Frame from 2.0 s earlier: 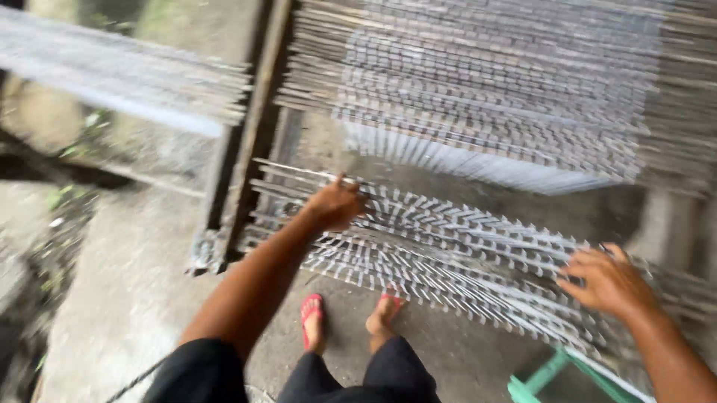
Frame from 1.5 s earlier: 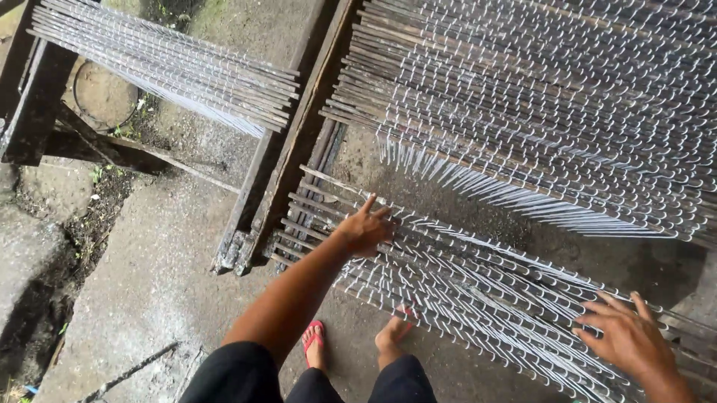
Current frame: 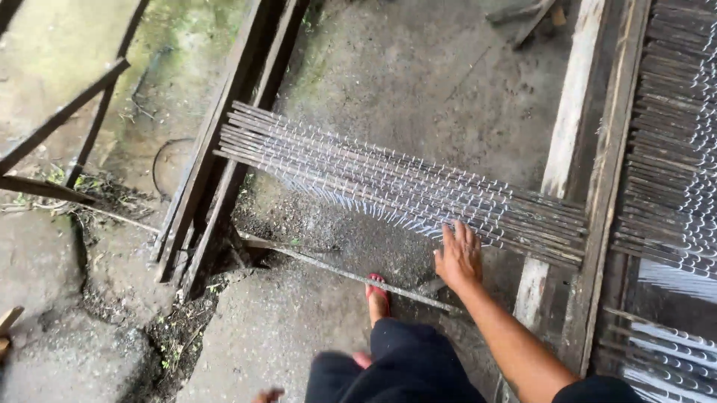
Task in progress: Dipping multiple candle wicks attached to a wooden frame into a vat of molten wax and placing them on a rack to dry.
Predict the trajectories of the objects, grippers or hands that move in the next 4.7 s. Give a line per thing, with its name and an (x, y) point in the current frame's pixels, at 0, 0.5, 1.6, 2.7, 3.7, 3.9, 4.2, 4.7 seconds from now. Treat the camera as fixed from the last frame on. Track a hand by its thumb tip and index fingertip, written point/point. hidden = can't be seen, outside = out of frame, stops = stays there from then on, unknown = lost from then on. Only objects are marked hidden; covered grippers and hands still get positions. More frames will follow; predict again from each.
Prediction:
bundle of wooden rods with white wicks: (392, 204) (382, 205) (358, 205) (357, 385) outside outside outside outside
right hand: (440, 254)/(445, 229) (444, 246)/(449, 236) (432, 248)/(435, 247) outside outside outside outside outside

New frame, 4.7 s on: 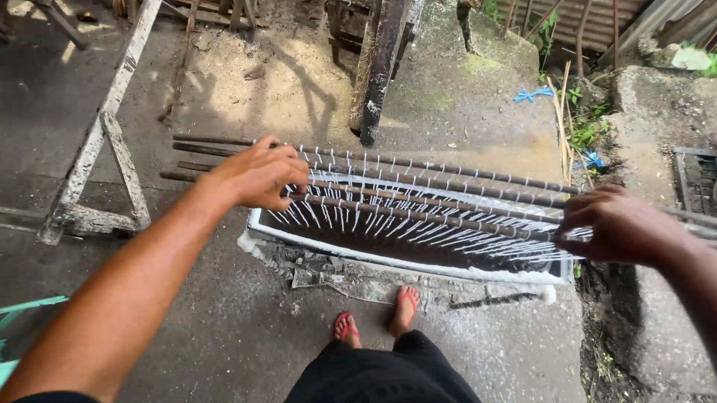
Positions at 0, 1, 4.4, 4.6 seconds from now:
bundle of wooden rods with white wicks: (431, 195) (438, 196) outside outside
left hand: (292, 205)/(298, 200) (297, 203)/(310, 192) outside outside

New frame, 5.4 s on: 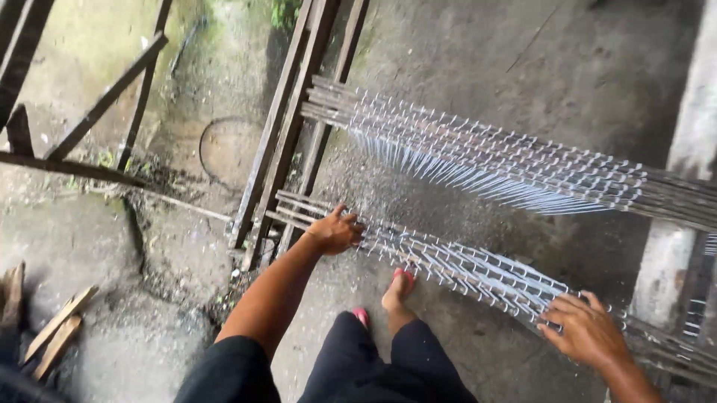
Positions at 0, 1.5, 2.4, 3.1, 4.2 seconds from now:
bundle of wooden rods with white wicks: (491, 162) (495, 151) (495, 153) (529, 182) hidden
left hand: (354, 251)/(362, 248) (364, 159)/(382, 150) (371, 163)/(379, 162) (372, 165)/(382, 164) outside
right hand: (542, 332)/(543, 325) (564, 221)/(565, 212) (561, 231)/(564, 226) (604, 270)/(609, 270) outside

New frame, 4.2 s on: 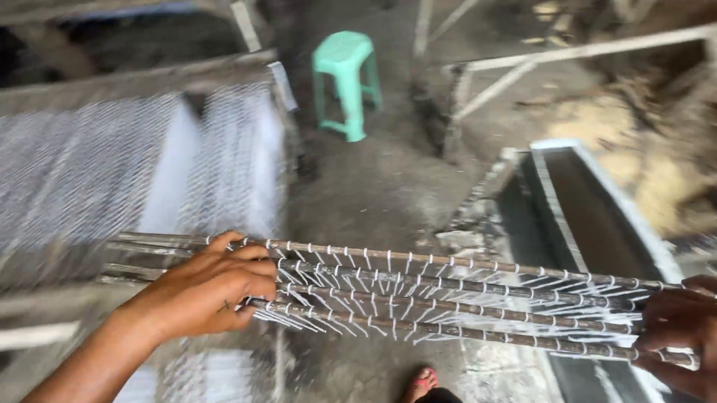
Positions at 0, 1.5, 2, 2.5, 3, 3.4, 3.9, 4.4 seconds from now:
bundle of wooden rods with white wicks: (448, 298) outside (694, 206) (654, 230) (695, 211) (676, 225) (614, 254) (624, 246)
left hand: (244, 309)/(257, 308) (623, 84)/(637, 91) (602, 118)/(610, 126) (577, 144)/(589, 151) (596, 119)/(606, 127) (588, 138)/(598, 144) (551, 173)/(555, 177) (558, 166)/(561, 171)
right hand: (630, 360)/(637, 351) outside outside (689, 349)/(695, 350) outside outside (645, 354)/(649, 358) (654, 350)/(660, 356)

